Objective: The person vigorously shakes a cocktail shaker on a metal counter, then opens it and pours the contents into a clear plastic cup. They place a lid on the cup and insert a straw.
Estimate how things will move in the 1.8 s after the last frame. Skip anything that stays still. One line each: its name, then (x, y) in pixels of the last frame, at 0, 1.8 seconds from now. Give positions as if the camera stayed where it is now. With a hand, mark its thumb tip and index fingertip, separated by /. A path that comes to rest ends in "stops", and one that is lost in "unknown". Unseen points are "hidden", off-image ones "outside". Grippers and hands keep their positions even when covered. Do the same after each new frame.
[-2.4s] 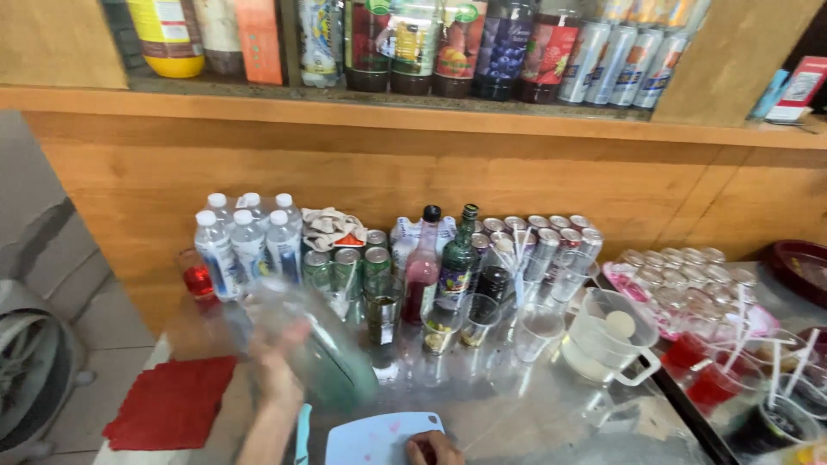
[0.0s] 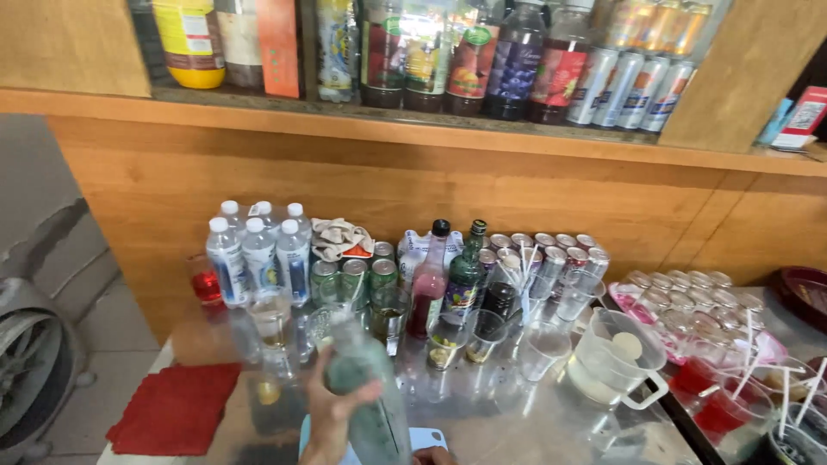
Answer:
translucent cocktail shaker: (366, 398) (320, 347)
left hand: (368, 376)/(339, 342) (297, 333)/(279, 320)

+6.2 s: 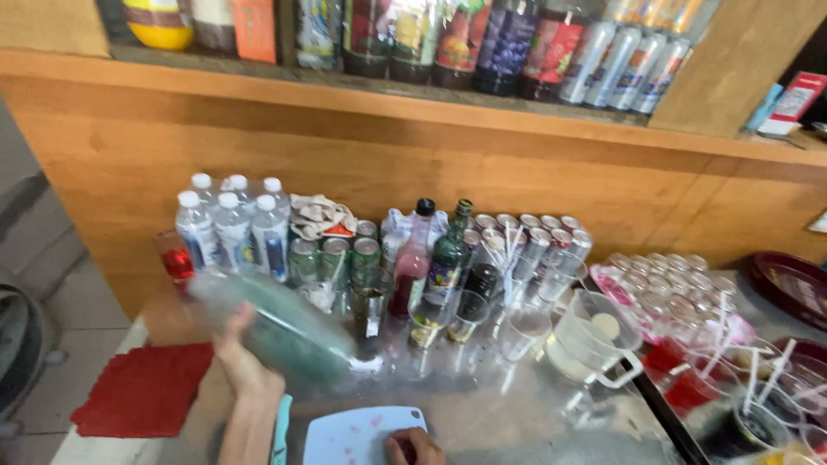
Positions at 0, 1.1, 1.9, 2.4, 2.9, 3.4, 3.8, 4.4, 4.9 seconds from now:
translucent cocktail shaker: (278, 325) (354, 388) (342, 364) (344, 378) (287, 330) (237, 303) (259, 314) (302, 375) (280, 353)
left hand: (256, 313)/(240, 299) (350, 368)/(309, 331) (334, 337)/(299, 315) (342, 352)/(318, 325) (275, 310)/(249, 287) (220, 287)/(203, 272) (243, 300)/(221, 289) (303, 360)/(275, 318) (274, 337)/(239, 309)

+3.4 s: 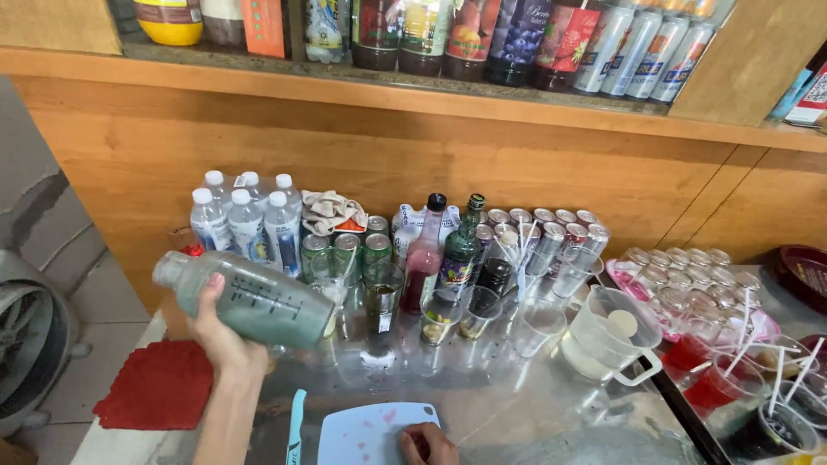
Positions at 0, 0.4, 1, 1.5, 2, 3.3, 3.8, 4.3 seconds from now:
translucent cocktail shaker: (252, 300) (273, 311) (316, 371) (295, 349) (331, 386) (436, 336) (439, 340) (411, 384)
left hand: (235, 284)/(219, 269) (257, 297)/(236, 286) (318, 356)/(290, 315) (289, 334)/(254, 305) (345, 373)/(304, 334) unknown
right hand: (404, 434)/(406, 438) (402, 438)/(406, 440) (405, 435)/(408, 437) (402, 437)/(406, 438) (399, 429)/(407, 411) (457, 322)/(457, 309) (455, 329)/(467, 320) (437, 362)/(449, 348)

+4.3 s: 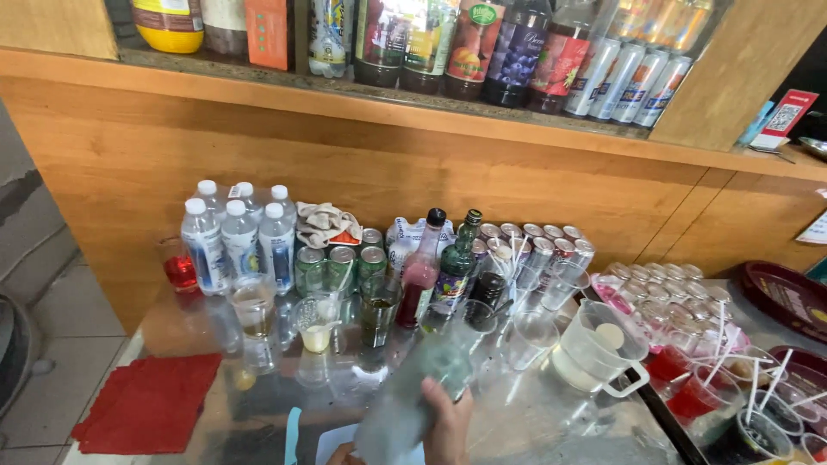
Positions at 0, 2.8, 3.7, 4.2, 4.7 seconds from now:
translucent cocktail shaker: (413, 399) (492, 361) (485, 383) (504, 379) (486, 386)
right hand: (440, 376)/(450, 362) (504, 358)/(507, 342) (508, 376)/(510, 359) (522, 372)/(522, 351) (509, 377)/(503, 357)

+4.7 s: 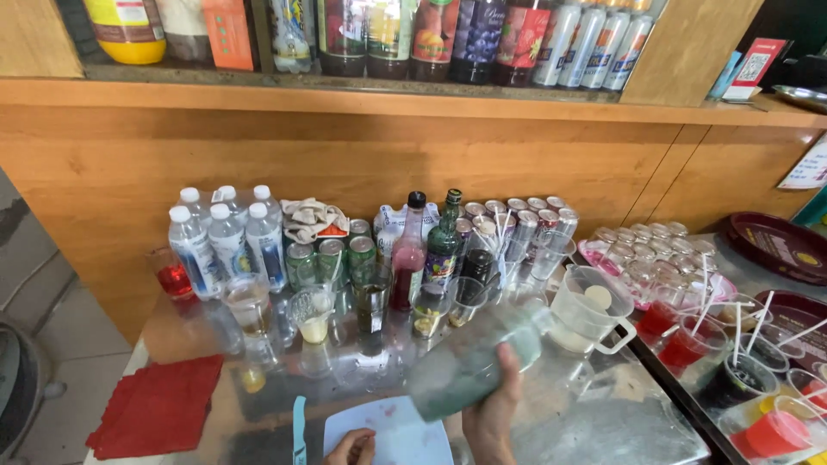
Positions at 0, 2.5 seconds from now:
translucent cocktail shaker: (477, 362) (500, 341)
right hand: (497, 350)/(492, 333) (516, 334)/(509, 317)

